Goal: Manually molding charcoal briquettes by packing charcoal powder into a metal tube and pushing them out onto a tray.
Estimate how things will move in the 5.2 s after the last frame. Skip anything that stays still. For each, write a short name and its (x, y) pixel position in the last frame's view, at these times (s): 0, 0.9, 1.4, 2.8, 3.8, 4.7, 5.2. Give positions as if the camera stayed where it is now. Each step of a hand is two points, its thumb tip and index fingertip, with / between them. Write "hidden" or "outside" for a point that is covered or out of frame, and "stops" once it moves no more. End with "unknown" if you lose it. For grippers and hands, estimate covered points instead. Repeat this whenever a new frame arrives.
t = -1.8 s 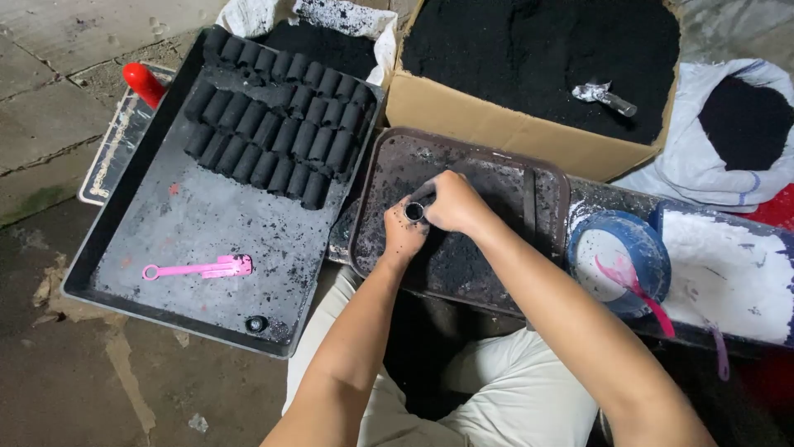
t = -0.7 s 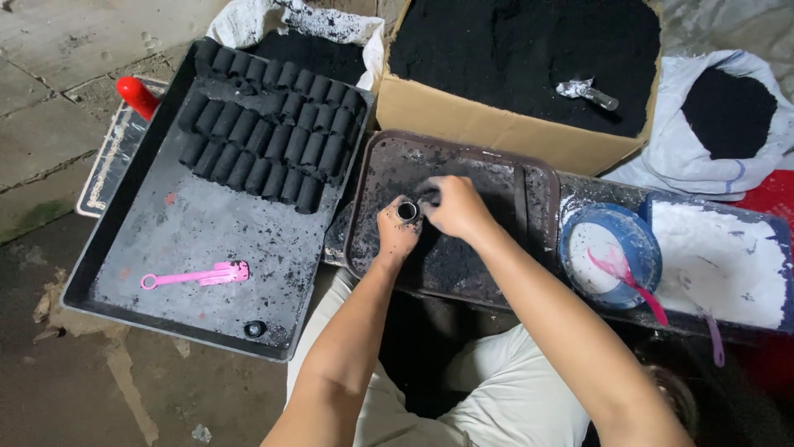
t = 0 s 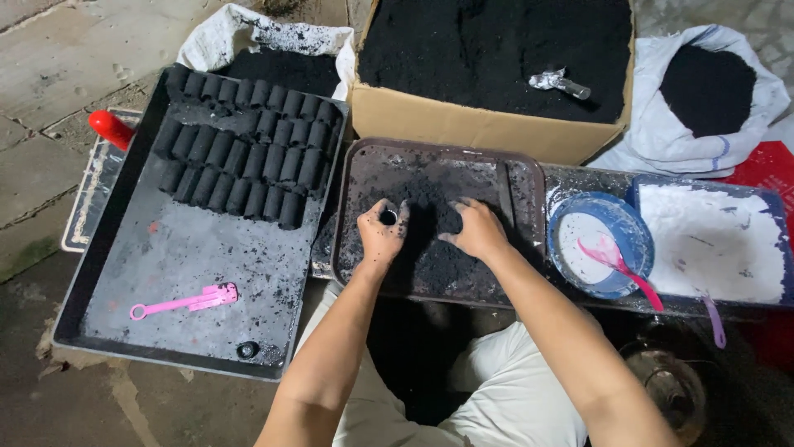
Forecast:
right hand: (445, 232)/(453, 201) (452, 215)/(456, 210) (406, 207)/(408, 193) (395, 212)/(389, 199) (438, 234)/(433, 225) (393, 222)/(390, 211) (390, 231)/(380, 205)

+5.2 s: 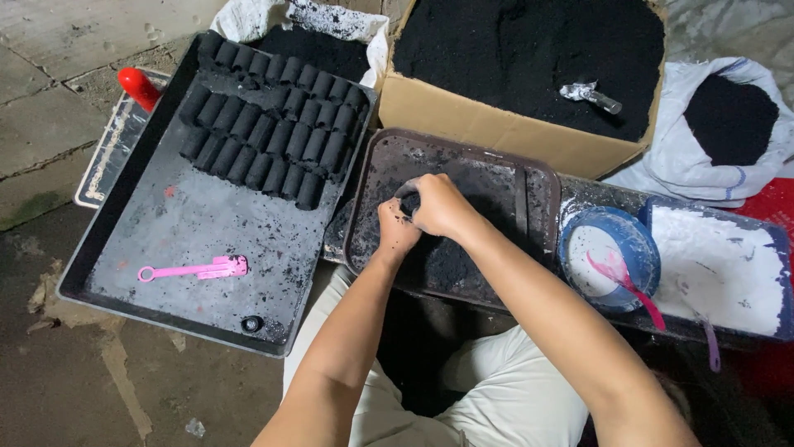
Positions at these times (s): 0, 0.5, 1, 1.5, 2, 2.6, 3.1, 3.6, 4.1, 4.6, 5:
left hand: (418, 207)/(416, 215) (422, 200)/(420, 208) (425, 208)/(418, 211) (422, 207)/(417, 210) (421, 201)/(415, 210) (418, 201)/(415, 210) (419, 200)/(416, 210) (420, 201)/(416, 208) (420, 199)/(424, 199) (414, 205)/(415, 209) (416, 205)/(415, 211)
right hand: (415, 220)/(406, 193) (418, 207)/(411, 190) (429, 220)/(431, 197) (419, 218)/(425, 196) (459, 191)/(463, 188) (477, 241)/(478, 228) (484, 237)/(493, 224) (438, 203)/(444, 188) (414, 212)/(408, 196) (413, 211)/(413, 206) (416, 212)/(417, 203)

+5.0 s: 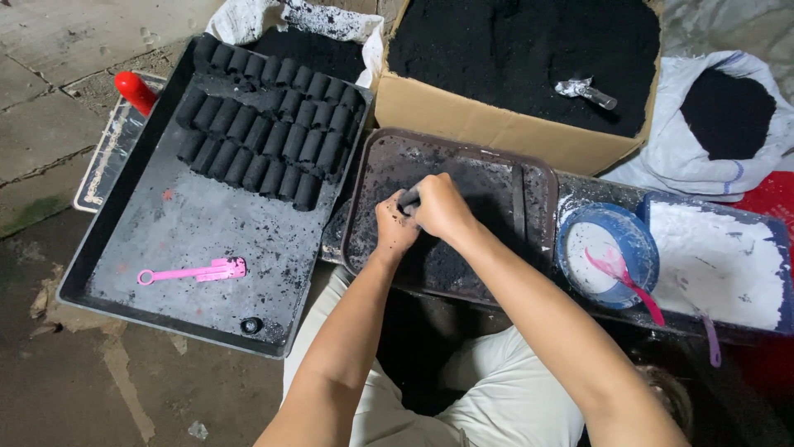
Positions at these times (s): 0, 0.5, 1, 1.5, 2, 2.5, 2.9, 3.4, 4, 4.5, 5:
left hand: (414, 206)/(413, 211) (413, 204)/(415, 212) (414, 207)/(415, 218) (414, 203)/(419, 210) (423, 197)/(418, 203) (415, 201)/(412, 211) (416, 201)/(412, 211) (417, 204)/(415, 212) (420, 199)/(421, 199) (420, 199)/(422, 194) (417, 201)/(420, 205)
right hand: (413, 212)/(414, 203) (414, 213)/(420, 209) (415, 212)/(417, 211) (411, 215)/(414, 211) (415, 202)/(413, 186) (439, 254)/(459, 219) (465, 237)/(463, 232) (446, 204)/(452, 190) (417, 207)/(409, 197) (414, 203)/(407, 193) (421, 200)/(415, 197)

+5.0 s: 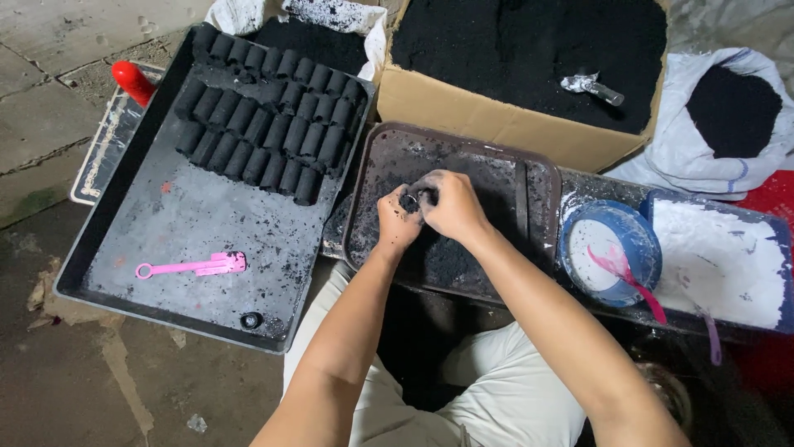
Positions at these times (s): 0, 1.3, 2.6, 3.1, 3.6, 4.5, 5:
left hand: (418, 195)/(421, 200) (417, 202)/(415, 206) stops
right hand: (422, 195)/(417, 191) (430, 217)/(415, 202) (423, 223)/(406, 211) (421, 224)/(411, 214) (417, 226)/(410, 215) (439, 284)/(442, 259) (459, 265)/(456, 267)

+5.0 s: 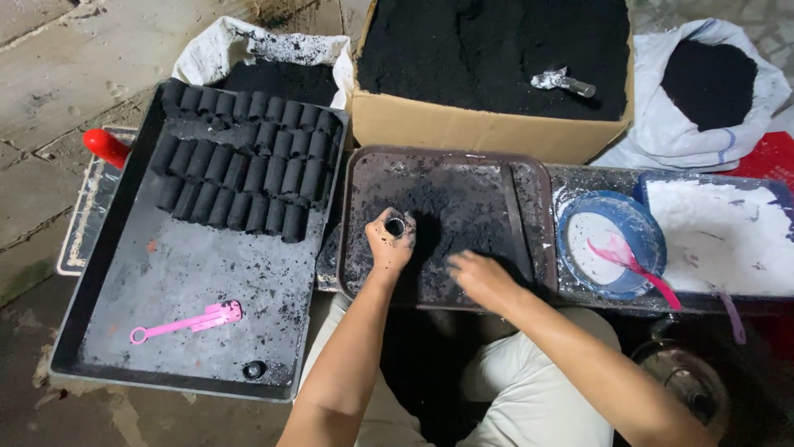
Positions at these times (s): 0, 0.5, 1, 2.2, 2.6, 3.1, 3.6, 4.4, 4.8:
right hand: (459, 277)/(455, 279) (419, 219)/(421, 206) (394, 234)/(390, 225) (453, 259)/(452, 243) (460, 226)/(463, 218) (399, 226)/(396, 215) (395, 240)/(391, 212) (413, 242)/(400, 233) (415, 244)/(399, 234)

